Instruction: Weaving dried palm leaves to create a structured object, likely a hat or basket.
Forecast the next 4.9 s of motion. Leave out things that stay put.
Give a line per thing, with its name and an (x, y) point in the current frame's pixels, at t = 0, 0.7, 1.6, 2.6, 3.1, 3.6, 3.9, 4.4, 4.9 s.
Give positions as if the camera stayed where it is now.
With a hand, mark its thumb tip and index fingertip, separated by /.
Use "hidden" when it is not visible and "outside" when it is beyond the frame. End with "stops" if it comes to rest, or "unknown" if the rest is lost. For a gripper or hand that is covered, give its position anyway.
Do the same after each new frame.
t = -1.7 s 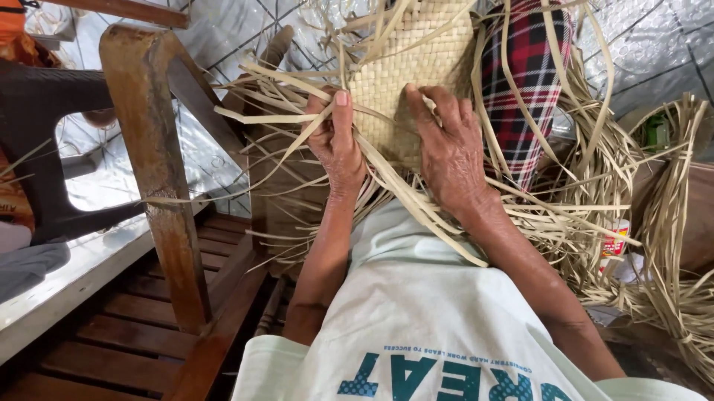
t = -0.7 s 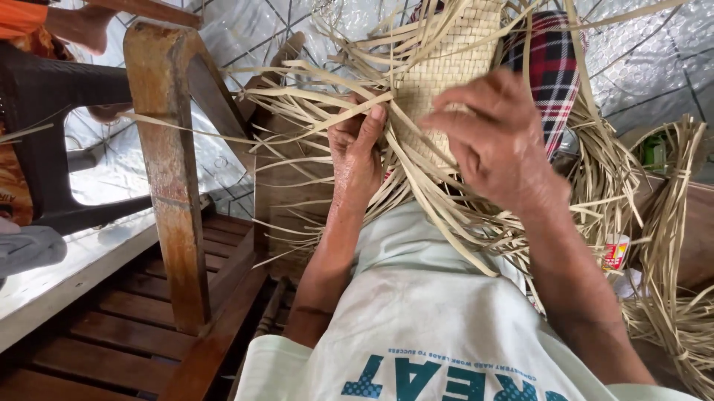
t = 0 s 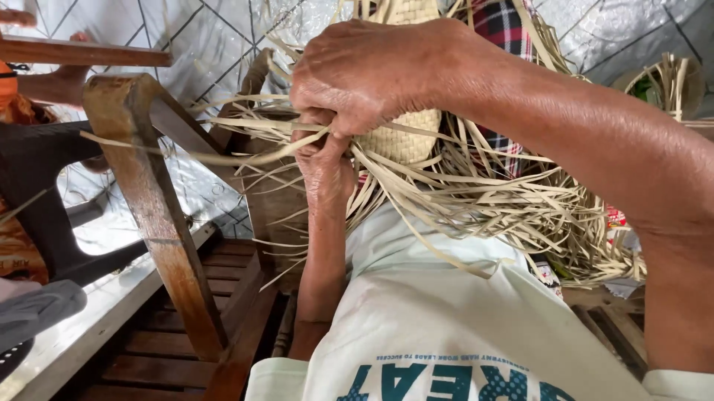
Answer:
partly woven palm leaf piece with loose strips: (402, 100) (400, 103) (404, 100) (384, 86) (403, 92) (399, 88) (397, 85) (408, 88) (420, 91)
left hand: (343, 129)/(322, 119) (345, 128)/(317, 143) (352, 133)/(335, 156) (323, 114)/(328, 147) (361, 123)/(354, 126) (355, 126)/(349, 130) (357, 122)/(354, 113) (378, 124)/(378, 125) (411, 132)/(394, 118)
right hand: (340, 125)/(357, 113) (329, 111)/(349, 109) (314, 139)/(336, 130) (371, 119)/(390, 97) (334, 104)/(370, 113) (350, 112)/(380, 128) (423, 115)/(429, 120) (397, 114)/(376, 102) (418, 121)/(417, 115)

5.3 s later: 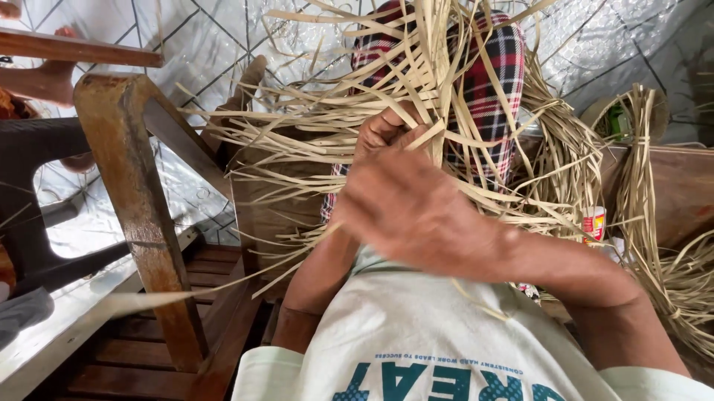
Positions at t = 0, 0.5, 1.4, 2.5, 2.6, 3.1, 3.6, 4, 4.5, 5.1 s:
partly woven palm leaf piece with loose strips: (433, 102) (437, 104) (457, 106) (452, 114) (451, 113) (451, 113) (454, 114) (438, 112) (454, 119) (449, 123)
left hand: (421, 137)/(421, 117) (428, 134)/(425, 120) (448, 119)/(442, 131) (444, 141)/(438, 142) (443, 143)/(436, 143) (441, 141)/(441, 141) (442, 144)/(441, 142) (421, 139)/(418, 141) (448, 147)/(442, 147) (435, 146)/(427, 149)
right hand: (341, 213)/(360, 191) (404, 202)/(441, 119) (436, 145)/(469, 116) (436, 139)/(465, 117) (432, 142)/(464, 117) (433, 140)/(462, 120) (435, 167)/(493, 108) (510, 212)/(513, 194) (524, 137)/(523, 127) (436, 134)/(435, 124)

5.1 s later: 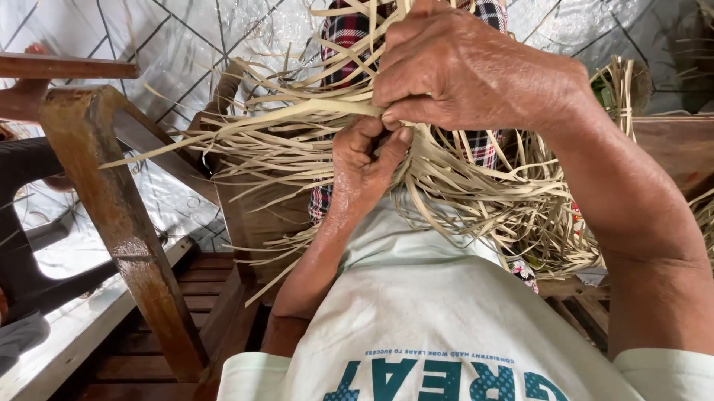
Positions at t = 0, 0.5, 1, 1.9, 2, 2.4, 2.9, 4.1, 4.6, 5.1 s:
left hand: (406, 134)/(399, 137) (400, 134)/(402, 126) (406, 124)/(412, 129) (408, 127)/(406, 133) (409, 126)/(409, 131) (416, 124)/(415, 126) (421, 129)/(414, 137) (406, 128)/(406, 119) (407, 130)/(406, 131) (389, 132)/(370, 120)
right hand: (401, 121)/(398, 110) (412, 196)/(406, 200) (425, 190)/(429, 194) (557, 128)/(553, 122) (473, 146)/(471, 136) (442, 163)/(447, 169) (399, 105)/(401, 99) (380, 90)/(383, 82) (378, 108)/(378, 86) (404, 154)/(406, 156)

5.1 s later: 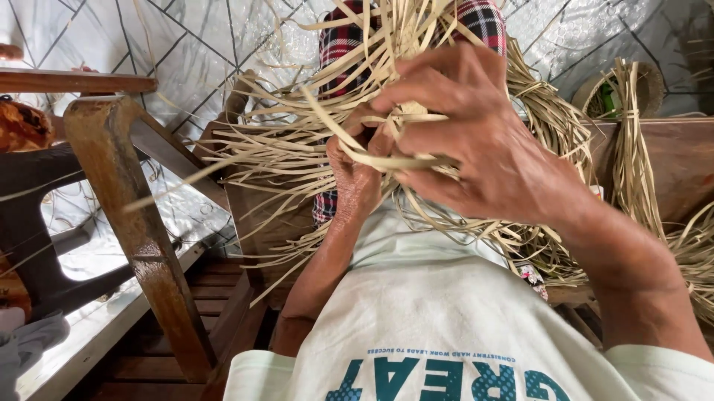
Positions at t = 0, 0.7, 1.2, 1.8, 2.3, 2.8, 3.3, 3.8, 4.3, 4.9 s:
left hand: (389, 139)/(370, 128) (404, 131)/(404, 121) (412, 131)/(414, 126) (411, 139)/(410, 110) (403, 131)/(405, 135) (394, 133)/(394, 132) (392, 136)/(389, 127) (394, 139)/(395, 122) (401, 138)/(407, 128) (398, 133)/(399, 118)
right hand: (402, 160)/(404, 163) (547, 192)/(549, 177) (449, 174)/(448, 169) (411, 97)/(401, 95) (399, 98)/(390, 94) (446, 137)/(441, 103) (405, 91)/(398, 75) (398, 101)/(382, 66) (393, 112)/(368, 64) (440, 143)/(449, 128)

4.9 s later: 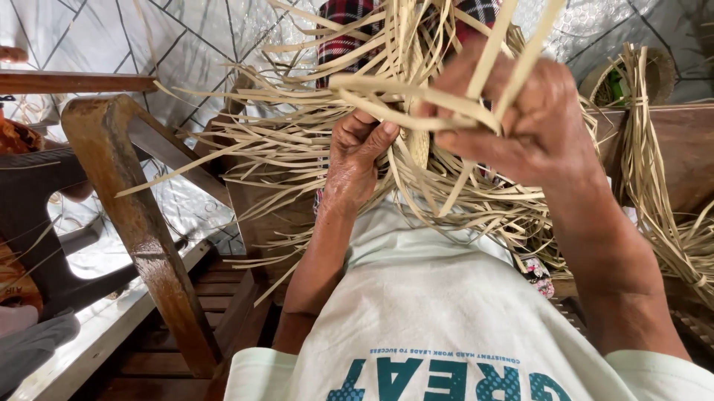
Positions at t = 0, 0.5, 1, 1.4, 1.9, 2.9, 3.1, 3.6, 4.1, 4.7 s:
left hand: (394, 128)/(395, 112) (400, 122)/(398, 120) (405, 126)/(400, 110) (420, 125)/(418, 119) (413, 127)/(405, 137) (422, 127)/(395, 112) (421, 126)/(391, 116) (422, 125)/(398, 124) (430, 126)/(407, 97) (427, 122)/(427, 103)
right hand: (434, 136)/(442, 120) (458, 158)/(446, 161) (641, 156)/(648, 169) (422, 229)/(464, 126) (514, 230)/(507, 209) (478, 137)/(475, 131) (449, 119)/(439, 114) (427, 124)/(421, 112) (429, 88)/(429, 85) outside

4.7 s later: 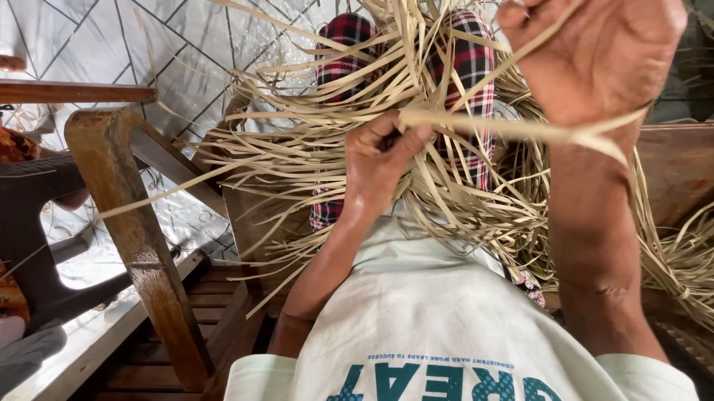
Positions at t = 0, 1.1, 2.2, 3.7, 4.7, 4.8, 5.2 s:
partly woven palm leaf piece with loose strips: (419, 107) (445, 103) (429, 109) (425, 112) (413, 117) stops
left hand: (427, 134)/(427, 116) (448, 103)/(449, 87) (393, 206)/(394, 194) (419, 143)/(414, 132) (412, 150)/(402, 157) (410, 150)/(401, 154) (409, 153)/(404, 150)
right hand: outside/(563, 17) (270, 227)/(263, 218) (406, 155)/(447, 109) (408, 153)/(445, 110) (425, 153)/(412, 123) stops

